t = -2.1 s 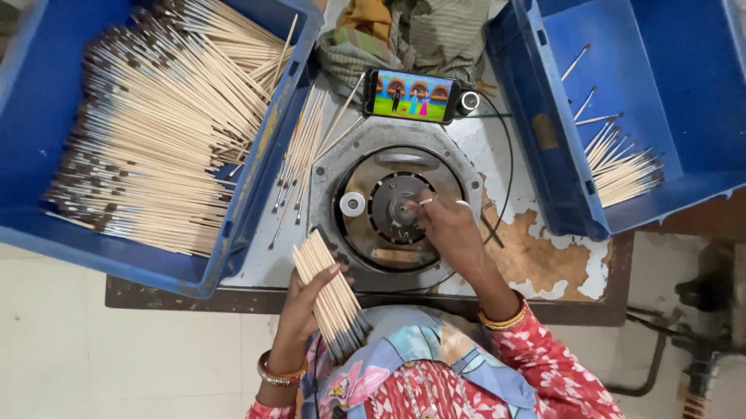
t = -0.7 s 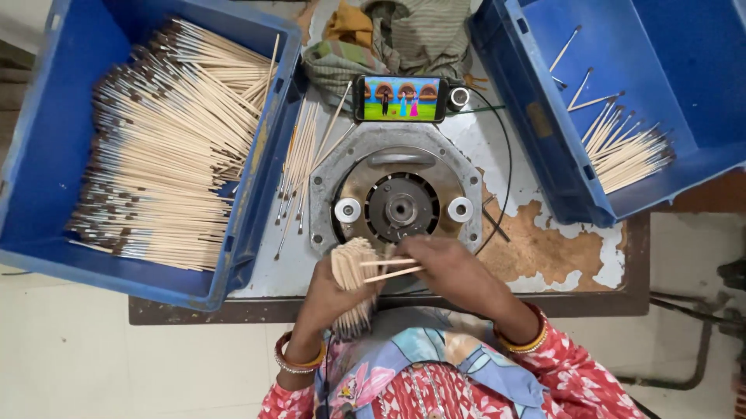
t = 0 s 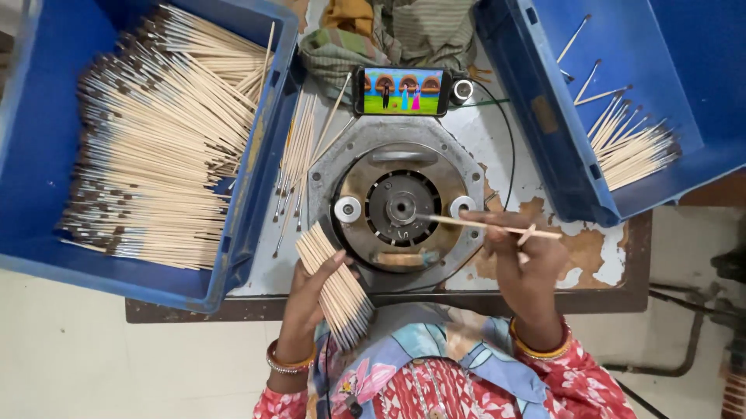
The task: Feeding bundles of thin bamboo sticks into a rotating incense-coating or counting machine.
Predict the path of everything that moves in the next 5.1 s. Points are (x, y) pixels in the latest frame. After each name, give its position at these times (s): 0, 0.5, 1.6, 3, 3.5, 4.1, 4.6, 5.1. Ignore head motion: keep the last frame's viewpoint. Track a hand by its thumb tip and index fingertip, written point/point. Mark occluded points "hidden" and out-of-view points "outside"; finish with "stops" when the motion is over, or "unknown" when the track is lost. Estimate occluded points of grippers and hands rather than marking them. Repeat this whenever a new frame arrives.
large bundle of dark-tipped wooden sticks: (335, 285) (342, 286) (338, 293) (341, 296) (340, 306) (345, 302) (358, 291) (344, 286)
small bunch of dark-tipped wooden sticks: (519, 232) (417, 207) (411, 211) (548, 239) (416, 221) (414, 225) (392, 276) (474, 262)
left hand: (340, 258)/(340, 253) (354, 279)/(348, 264) (342, 272)/(342, 260) (352, 273)/(349, 267) (351, 295)/(346, 276) (343, 272)/(343, 266) (377, 292)/(371, 268) (364, 276)/(357, 261)
right hand: (470, 228)/(466, 211) (413, 220)/(406, 212) (418, 216)/(416, 201) (512, 221)/(501, 219) (418, 229)/(406, 214) (431, 226)/(425, 210) (415, 274)/(402, 261) (464, 268)/(454, 252)

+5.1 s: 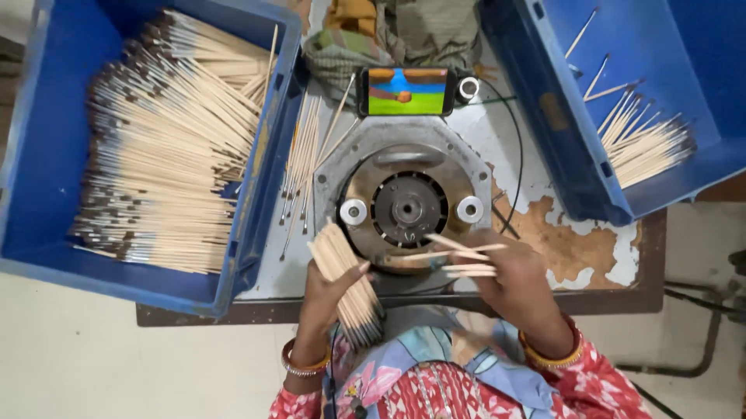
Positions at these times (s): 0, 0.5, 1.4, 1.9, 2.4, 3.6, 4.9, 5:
large bundle of dark-tipped wooden sticks: (346, 283) (343, 301) (342, 279) (348, 292) (349, 292) (348, 294) (353, 297) (342, 291)
small bunch of dark-tipped wooden sticks: (478, 261) (415, 221) (491, 240) (415, 216) (435, 221) (459, 265) (408, 270) (488, 246)
left hand: (367, 273)/(360, 258) (356, 290)/(352, 275) (364, 274)/(358, 263) (360, 288)/(355, 274) (371, 281)/(367, 271) (366, 285)/(360, 272) (375, 291)/(373, 274) (365, 281)/(362, 270)
right hand: (468, 267)/(458, 250) (422, 225)/(412, 211) (463, 254)/(457, 239) (420, 225)/(410, 209) (450, 228)/(437, 212) (419, 280)/(412, 282) (419, 278)/(409, 258) (454, 246)/(451, 233)

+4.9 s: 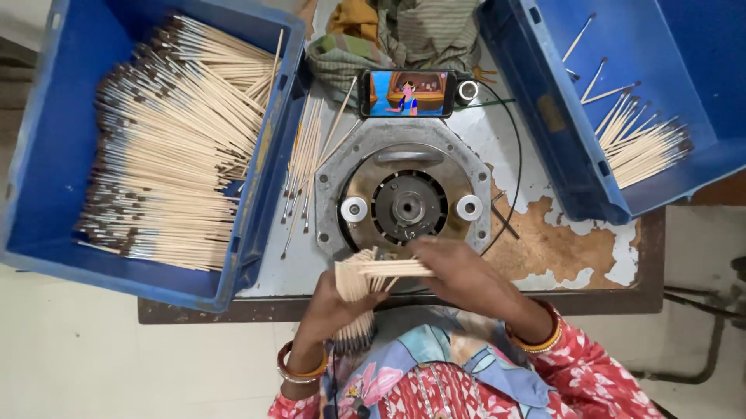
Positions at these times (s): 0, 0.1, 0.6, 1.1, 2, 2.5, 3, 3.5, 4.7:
small bunch of dark-tipped wooden sticks: (408, 268) (486, 241) (416, 215) (418, 218) (411, 223) (395, 283) (408, 222) (432, 219) (413, 219)
left hand: (376, 290)/(374, 273) (366, 281)/(363, 270) (357, 287)/(351, 272) (352, 276)/(350, 267) (356, 281)/(355, 271) (379, 289)/(373, 267) (353, 285)/(351, 274) (370, 277)/(367, 265) (364, 288)/(359, 274)
right hand: (419, 276)/(409, 255) (453, 243)/(450, 229) (420, 220)/(409, 207) (438, 222)/(429, 203) (426, 223)/(419, 207) (414, 284)/(398, 267) (420, 224)/(409, 206) (442, 233)/(429, 215) (420, 227)/(410, 212)

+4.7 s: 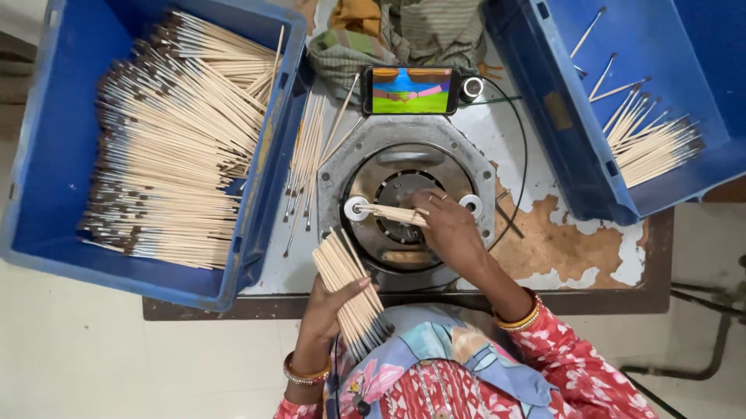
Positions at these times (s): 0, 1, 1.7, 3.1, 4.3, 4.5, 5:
large bundle of dark-tipped wooden sticks: (351, 293) (361, 291) (350, 298) (350, 291) (358, 290) (351, 277) (352, 290)
small bunch of dark-tipped wooden sticks: (413, 216) (393, 269) (414, 222) (411, 218) (390, 272) (464, 236) (410, 221)
left hand: (365, 286)/(360, 272) (382, 291)/(378, 269) (363, 288)/(358, 272) (357, 271)/(357, 263) (378, 287)/(373, 265) (371, 273)/(370, 261) (366, 280)/(362, 266)
right hand: (420, 224)/(409, 209) (408, 273)/(401, 260) (422, 237)/(411, 212) (430, 219)/(423, 202) (405, 273)/(395, 259) (441, 242)/(433, 224) (418, 238)/(410, 211)

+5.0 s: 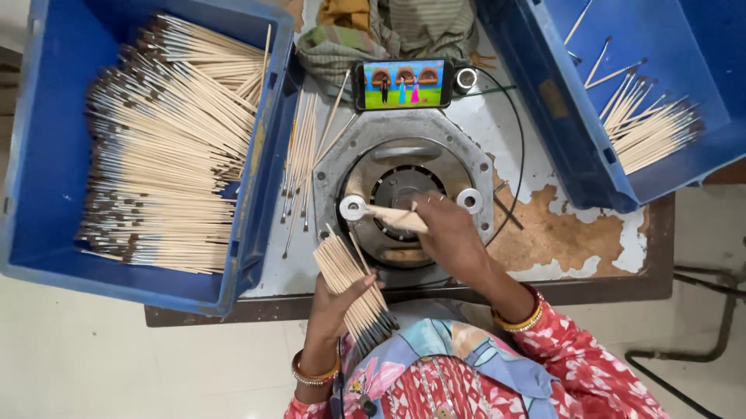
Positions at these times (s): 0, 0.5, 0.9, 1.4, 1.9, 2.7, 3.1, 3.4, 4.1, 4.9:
small bunch of dark-tipped wooden sticks: (410, 221) (424, 223) (399, 263) (414, 222) (413, 277) (410, 281) (416, 220) (392, 284) (493, 255) (419, 275)
left hand: (367, 281)/(364, 267) (362, 271)/(366, 263) (375, 291)/(368, 270) (354, 281)/(355, 274) (380, 284)/(373, 262) (381, 288)/(378, 273) (354, 285)/(351, 274) (385, 296)/(383, 275) (368, 277)/(365, 268) (380, 283)/(373, 263)
right hand: (419, 239)/(410, 212) (432, 224)/(424, 200) (404, 267)/(389, 241) (427, 226)/(419, 206) (420, 276)/(413, 260) (424, 286)/(413, 272) (430, 227)/(420, 207) (400, 290)/(391, 271) (463, 252)/(469, 237) (430, 284)/(411, 264)

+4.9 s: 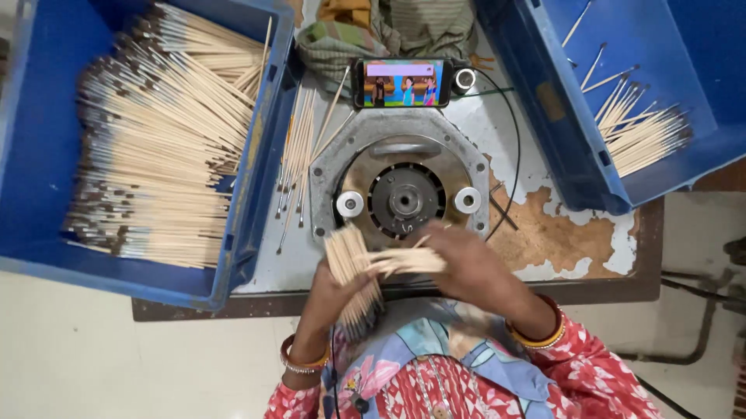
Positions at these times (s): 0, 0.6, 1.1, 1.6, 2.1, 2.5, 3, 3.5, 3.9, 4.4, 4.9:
large bundle of dark-tipped wooden sticks: (354, 279) (346, 279) (345, 283) (336, 286) (340, 291) (141, 246) (155, 235) (157, 215) (155, 201) (155, 214) (150, 199)
small bunch of dark-tipped wooden sticks: (417, 261) (417, 209) (434, 232) (553, 192) (668, 131) (663, 127) stops
left hand: (375, 267)/(368, 247) (366, 268)/(358, 253) (370, 271)/(363, 259) (349, 272)/(340, 257) (353, 279)/(341, 261) (199, 232)/(164, 219) (184, 224)/(193, 215) (181, 225)/(195, 192) (175, 216)/(175, 160) (186, 224)/(186, 195) (181, 208)/(171, 182)
right hand: (427, 270)/(409, 249) (425, 218)/(426, 199) (407, 238)/(402, 228) (536, 212)/(525, 188) (631, 154)/(624, 138) (623, 152)/(632, 144) (619, 147)/(629, 148) (622, 151)/(631, 151) (617, 146)/(627, 148) (614, 145)/(624, 148) (617, 144)/(624, 142)

